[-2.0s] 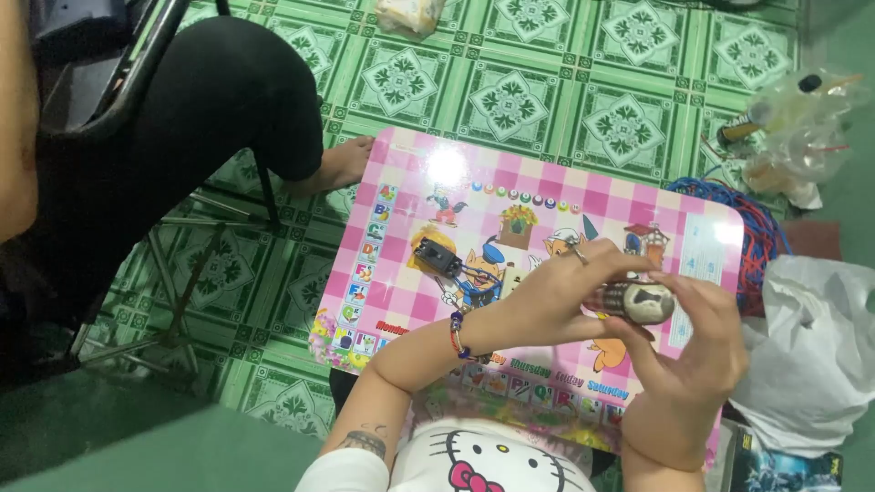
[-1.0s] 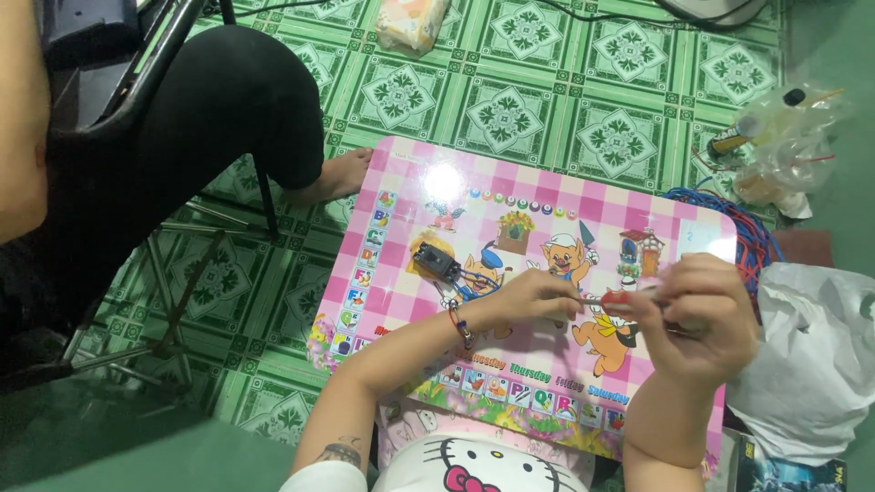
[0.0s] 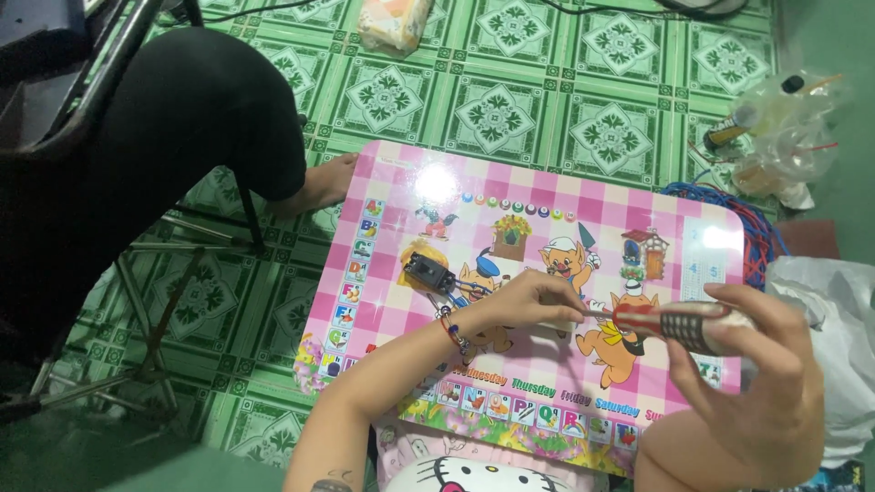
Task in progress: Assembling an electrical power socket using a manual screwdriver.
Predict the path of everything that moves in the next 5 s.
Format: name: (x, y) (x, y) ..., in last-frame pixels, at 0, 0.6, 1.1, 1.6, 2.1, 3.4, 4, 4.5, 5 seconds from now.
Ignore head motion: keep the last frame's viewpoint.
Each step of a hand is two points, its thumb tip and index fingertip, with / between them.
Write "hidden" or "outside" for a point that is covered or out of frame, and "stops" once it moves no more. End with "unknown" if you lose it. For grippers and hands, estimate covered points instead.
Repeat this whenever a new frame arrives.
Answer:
screwdriver with stars-and-stripes handle: (656, 321) (644, 327) (641, 294) (644, 295) (630, 299) (631, 314) (636, 321) (638, 340) (654, 316)
left hand: (575, 320)/(580, 315) (575, 325)/(566, 314) (572, 300)/(577, 304) (574, 304)/(576, 309) (571, 305)/(572, 309) (574, 318)/(572, 315) (579, 330)/(566, 318) (580, 338)/(570, 322) (575, 315)/(580, 318)
right hand: (672, 346)/(725, 325) (642, 328)/(701, 301) (655, 315)/(713, 292) (641, 314)/(720, 297) (655, 322)/(685, 285) (632, 346)/(696, 322) (658, 345)/(723, 344) (633, 352)/(720, 357) (642, 331)/(741, 279)

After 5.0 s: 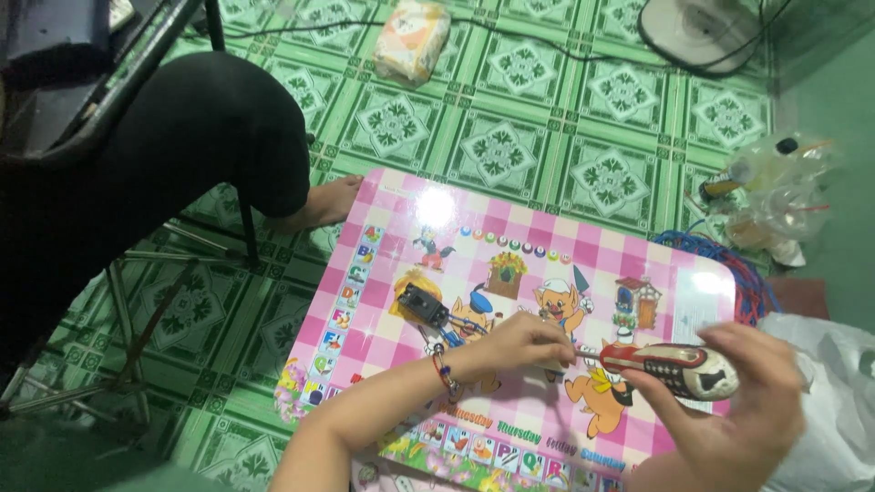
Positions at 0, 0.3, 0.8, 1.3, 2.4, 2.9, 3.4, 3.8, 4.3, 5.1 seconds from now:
screwdriver with stars-and-stripes handle: (645, 364) (639, 357) (634, 376) (627, 375) (616, 343) (618, 359) (635, 363) (632, 366) (642, 368) (647, 371)
left hand: (567, 355)/(572, 359) (568, 364)/(567, 360) (565, 373)/(557, 359) (545, 355)/(543, 339) (533, 346)/(535, 338) (533, 356)/(541, 347) (537, 358)/(532, 340) (533, 357)/(536, 346) (538, 355)/(534, 342) (544, 355)/(535, 340)
right hand: (633, 378)/(729, 334) (659, 388)/(702, 347) (631, 376)/(695, 346) (607, 392)/(707, 361) (589, 345)/(674, 331) (605, 369)/(673, 364) (648, 385)/(710, 349) (643, 388)/(706, 357) (627, 377)/(700, 350) (648, 375)/(733, 367)

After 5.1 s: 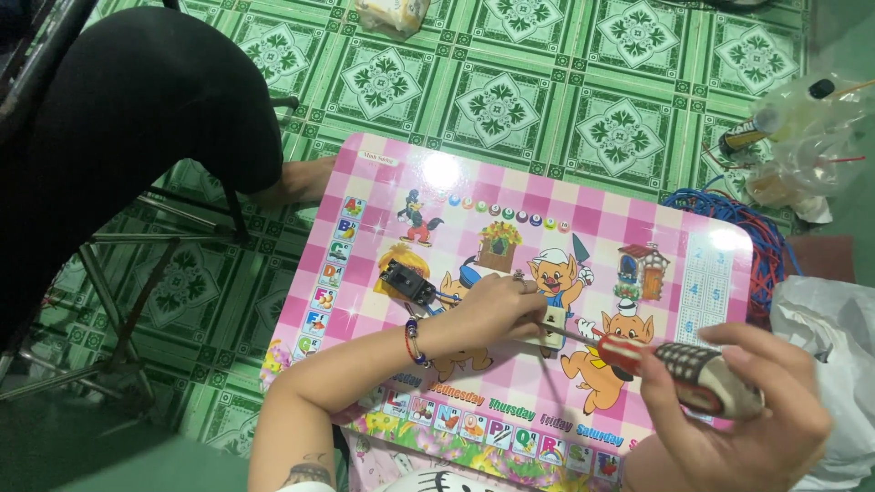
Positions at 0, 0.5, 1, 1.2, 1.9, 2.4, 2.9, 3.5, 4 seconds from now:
screwdriver with stars-and-stripes handle: (648, 361) (640, 345) (650, 365) (640, 359) (640, 359) (635, 344) (642, 353) (647, 360) (654, 369)
right hand: (650, 363)/(749, 361) (666, 382)/(721, 365) (649, 386)/(733, 357) (666, 401)/(696, 363) (646, 360)/(733, 348) (653, 373)/(719, 341) (658, 381)/(723, 339) (666, 386)/(728, 358) (660, 393)/(758, 365)

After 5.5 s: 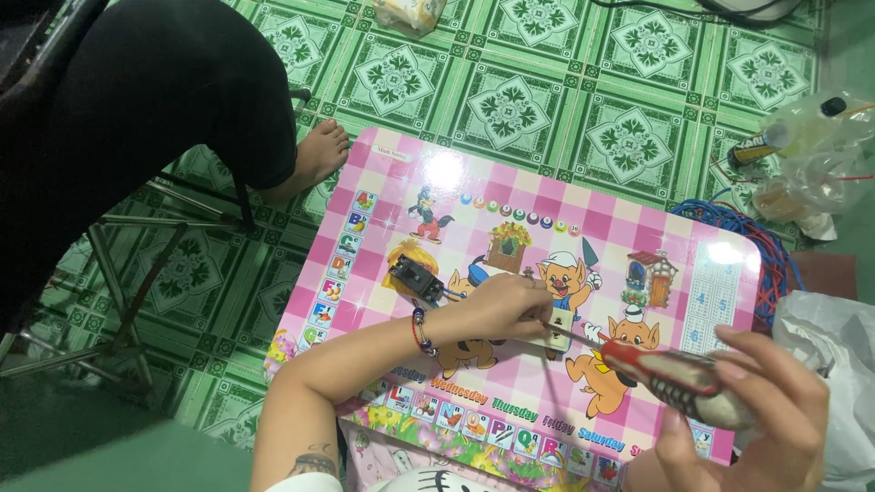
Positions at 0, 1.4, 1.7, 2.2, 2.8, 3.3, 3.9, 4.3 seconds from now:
screwdriver with stars-and-stripes handle: (648, 366) (656, 351) (643, 351) (654, 351) (664, 352) (648, 339) (667, 356) (681, 372)
left hand: (543, 334)/(540, 320) (551, 341)/(539, 321) (554, 344)/(541, 321) (553, 344)/(539, 321) (555, 340)/(542, 320) (552, 342)/(538, 319) (552, 356)/(542, 318) (548, 331)/(541, 319)
right hand: (671, 407)/(737, 369) (677, 381)/(760, 364) (658, 378)/(734, 362) (673, 387)/(738, 357) (678, 362)/(737, 350) (640, 357)/(707, 329) (665, 374)/(737, 360) (685, 386)/(766, 384)

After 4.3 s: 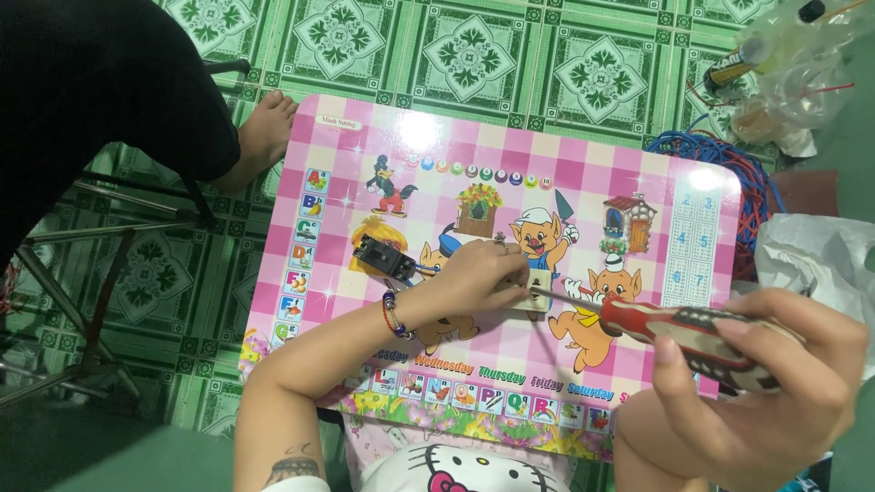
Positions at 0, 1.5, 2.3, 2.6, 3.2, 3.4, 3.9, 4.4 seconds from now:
screwdriver with stars-and-stripes handle: (656, 325) (568, 320) (572, 325) (570, 312) (574, 330) (580, 323) (581, 305) (589, 324)
left hand: (526, 293)/(517, 282) (519, 259)/(537, 281) (527, 294)/(513, 309) (523, 297)/(523, 308) (527, 310)/(524, 311) (528, 308)/(526, 311) (525, 301)/(531, 307) (527, 295)/(538, 305)
right hand: (662, 339)/(743, 329) (556, 331)/(589, 340) (556, 297)/(607, 313) (563, 302)/(615, 306) (577, 347)/(687, 342) (589, 340)/(679, 352) (620, 332)/(680, 317) (632, 361)/(670, 345)

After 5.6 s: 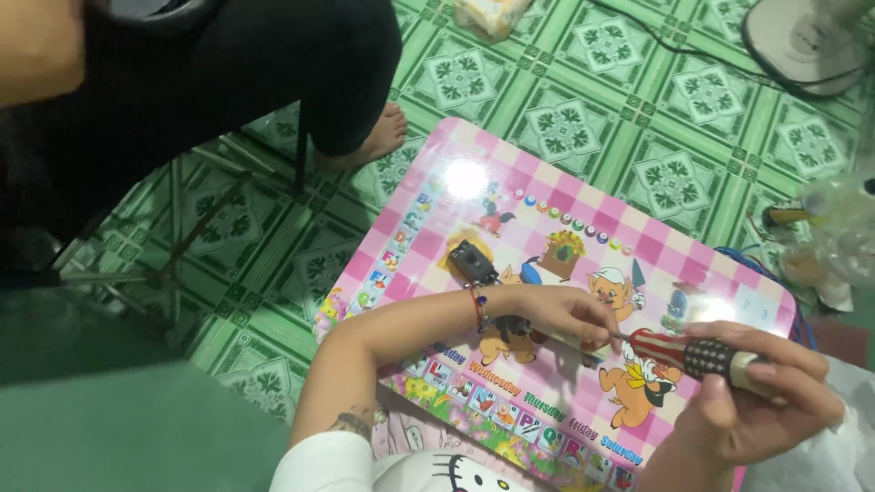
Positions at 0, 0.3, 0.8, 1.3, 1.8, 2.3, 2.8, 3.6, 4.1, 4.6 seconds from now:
screwdriver with stars-and-stripes handle: (681, 353) (647, 342) (676, 313) (684, 332) (625, 342) (631, 342) (645, 336) (665, 328) (702, 359) (681, 358)
left hand: (604, 340)/(614, 352) (618, 317)/(578, 350) (608, 310)/(590, 348) (609, 324)/(584, 351) (612, 335)/(587, 353) (608, 326)/(586, 350) (592, 334)/(575, 357) (606, 319)/(591, 345) (610, 332)/(600, 344) (603, 327)/(597, 348)
right hand: (716, 367)/(779, 377) (751, 412)/(744, 403) (740, 303)/(731, 288) (750, 381)/(745, 382) (715, 425)/(721, 445) (640, 378)/(640, 361) (676, 392)/(680, 375) (690, 318)/(711, 292) (728, 358)/(787, 336) (726, 410)/(756, 373)

